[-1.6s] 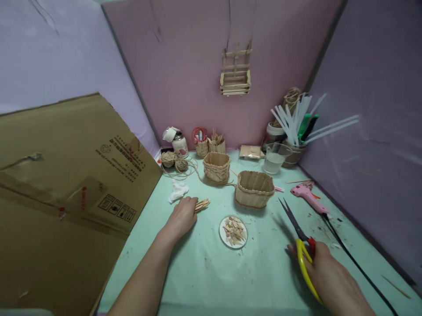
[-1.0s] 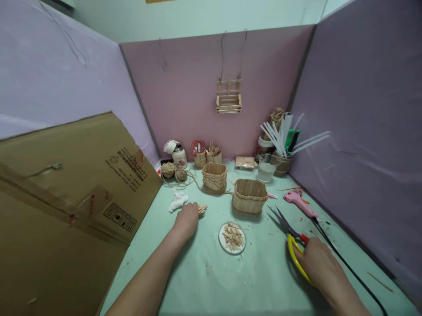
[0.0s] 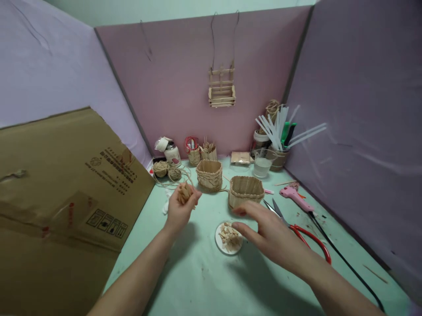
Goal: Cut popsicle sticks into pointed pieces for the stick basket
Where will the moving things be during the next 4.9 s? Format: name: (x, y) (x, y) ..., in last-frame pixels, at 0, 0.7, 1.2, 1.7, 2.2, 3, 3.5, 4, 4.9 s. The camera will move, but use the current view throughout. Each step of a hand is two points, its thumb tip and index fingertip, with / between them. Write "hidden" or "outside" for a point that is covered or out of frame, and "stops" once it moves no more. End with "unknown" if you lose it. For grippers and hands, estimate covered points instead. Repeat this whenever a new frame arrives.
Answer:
bundle of cut popsicle sticks: (185, 192) (212, 213) (205, 215) (213, 226) (219, 176) (222, 165) (227, 126) (210, 135) (212, 146)
left hand: (201, 192)/(195, 197) (223, 208)/(218, 210) (213, 204)/(207, 210) (202, 225)/(207, 224) (227, 177)/(226, 182) (224, 180)/(224, 184) (214, 161)/(213, 161) (189, 148)/(189, 150) (186, 147)/(185, 147)
right hand: (236, 221)/(234, 215) (219, 214)/(209, 193) (223, 158)/(222, 157) (231, 162)/(231, 162) (221, 180)/(211, 169) (206, 170)/(212, 174) (223, 128)/(224, 131) (207, 137)/(208, 135) (219, 132)/(223, 132)

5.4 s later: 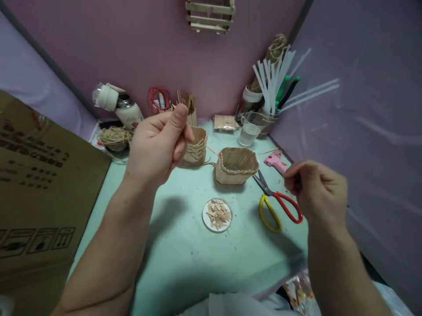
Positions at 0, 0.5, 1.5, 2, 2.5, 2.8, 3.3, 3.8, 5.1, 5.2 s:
left hand: (191, 105)/(195, 137) (225, 188)/(219, 160) (228, 174)/(218, 161) unknown
right hand: (297, 160)/(285, 176) (253, 187)/(263, 171) (252, 174)/(249, 166) (265, 173)/(258, 168) (250, 180)/(248, 169) (257, 182)/(257, 177) (236, 199)/(237, 205) (236, 201)/(236, 206) (234, 211)/(232, 212) (233, 212)/(233, 213)

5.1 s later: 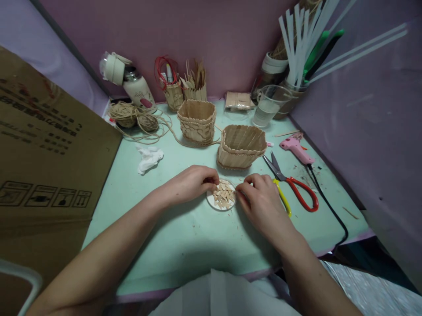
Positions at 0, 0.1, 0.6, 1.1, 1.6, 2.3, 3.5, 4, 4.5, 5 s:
popsicle stick basket with two twine bands: (242, 147) (242, 147) (242, 147) (242, 147) (242, 147) (242, 147) (241, 147) (248, 150) (239, 157) (237, 160)
small pointed wood piece: hidden hidden hidden hidden (236, 188) (229, 187) (233, 167) (227, 162) (220, 157) (212, 150)
left hand: (214, 186)/(219, 189) (214, 186)/(219, 188) (215, 190)/(219, 194) (217, 192)/(221, 194) (237, 188)/(235, 190) (238, 180)/(232, 187) (231, 167)/(230, 169) (238, 158)/(233, 161) (230, 167)/(224, 170) (216, 153)/(211, 156)
right hand: (238, 191)/(237, 192) (237, 192)/(237, 193) (237, 191)/(236, 194) (238, 189)/(238, 194) (239, 180)/(238, 184) (255, 171)/(251, 175) (255, 164)/(254, 146) (264, 149)/(256, 152) (257, 160)/(249, 160) (263, 168)/(261, 159)

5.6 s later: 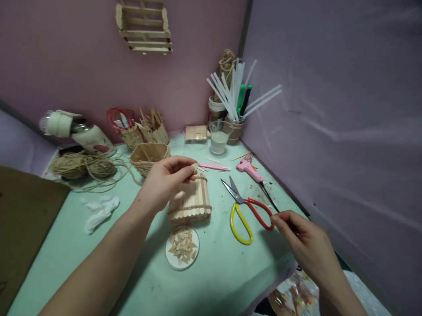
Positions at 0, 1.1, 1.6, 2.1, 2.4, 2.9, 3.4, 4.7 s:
pink hot glue gun: (249, 169) (250, 168) (294, 194) (267, 203) (249, 207) (244, 206) (242, 206) (267, 188)
small pointed wood piece: (197, 167) (189, 169) (192, 174) (191, 181) (193, 198) (193, 197) (193, 198) (196, 178)
left hand: (200, 165)/(197, 163) (192, 170)/(191, 168) (196, 172)/(192, 174) (190, 187)/(193, 184) (188, 203)/(192, 198) (189, 200)/(191, 198) (190, 200)/(190, 198) (194, 175)/(195, 179)
right hand: (274, 216)/(275, 225) (250, 170)/(255, 171) (293, 198)/(280, 205) (269, 207)/(248, 212) (251, 217)/(235, 212) (247, 215)/(239, 224) (246, 213)/(236, 222) (264, 192)/(271, 197)

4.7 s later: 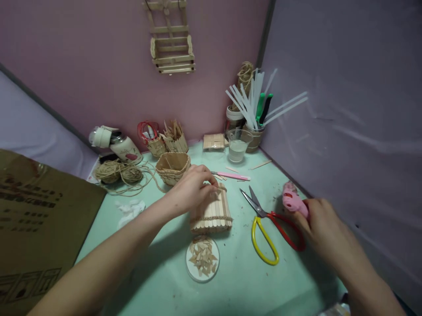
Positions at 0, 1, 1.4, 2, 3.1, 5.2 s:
pink hot glue gun: (294, 202) (290, 204) (290, 205) (290, 205) (289, 204) (302, 210)
left hand: (215, 185)/(215, 189) (215, 188)/(214, 191) (214, 189)/(214, 190) (216, 186)/(213, 187) (220, 192)/(218, 183) (198, 247)/(201, 245)
right hand: (290, 206)/(299, 212) (287, 209)/(297, 211) (287, 209)/(297, 210) (286, 209)/(297, 210) (286, 210)/(298, 209) (299, 216)/(307, 214)

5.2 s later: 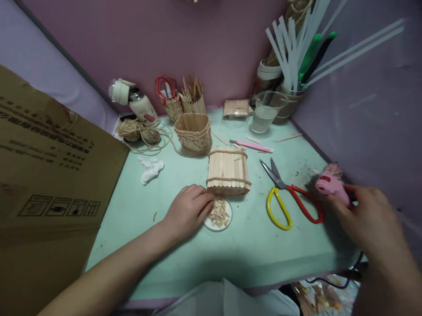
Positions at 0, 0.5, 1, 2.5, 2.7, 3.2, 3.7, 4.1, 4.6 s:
pink hot glue gun: (331, 184) (318, 188) (319, 196) stops
left hand: (213, 202)/(215, 201) (216, 200)/(215, 202) (215, 204)/(217, 202) (207, 204)/(205, 200) (211, 204)/(207, 201) (213, 208)/(209, 203) (215, 206)/(210, 203) (211, 206)/(211, 200) (216, 210)/(215, 200)
right hand: (326, 191)/(333, 190) (315, 193)/(328, 191) (322, 193)/(334, 185) (218, 207)/(218, 211) (218, 206)/(218, 210) (211, 205)/(215, 208) (213, 203)/(217, 209) (215, 202)/(219, 207) (218, 203)/(221, 208)

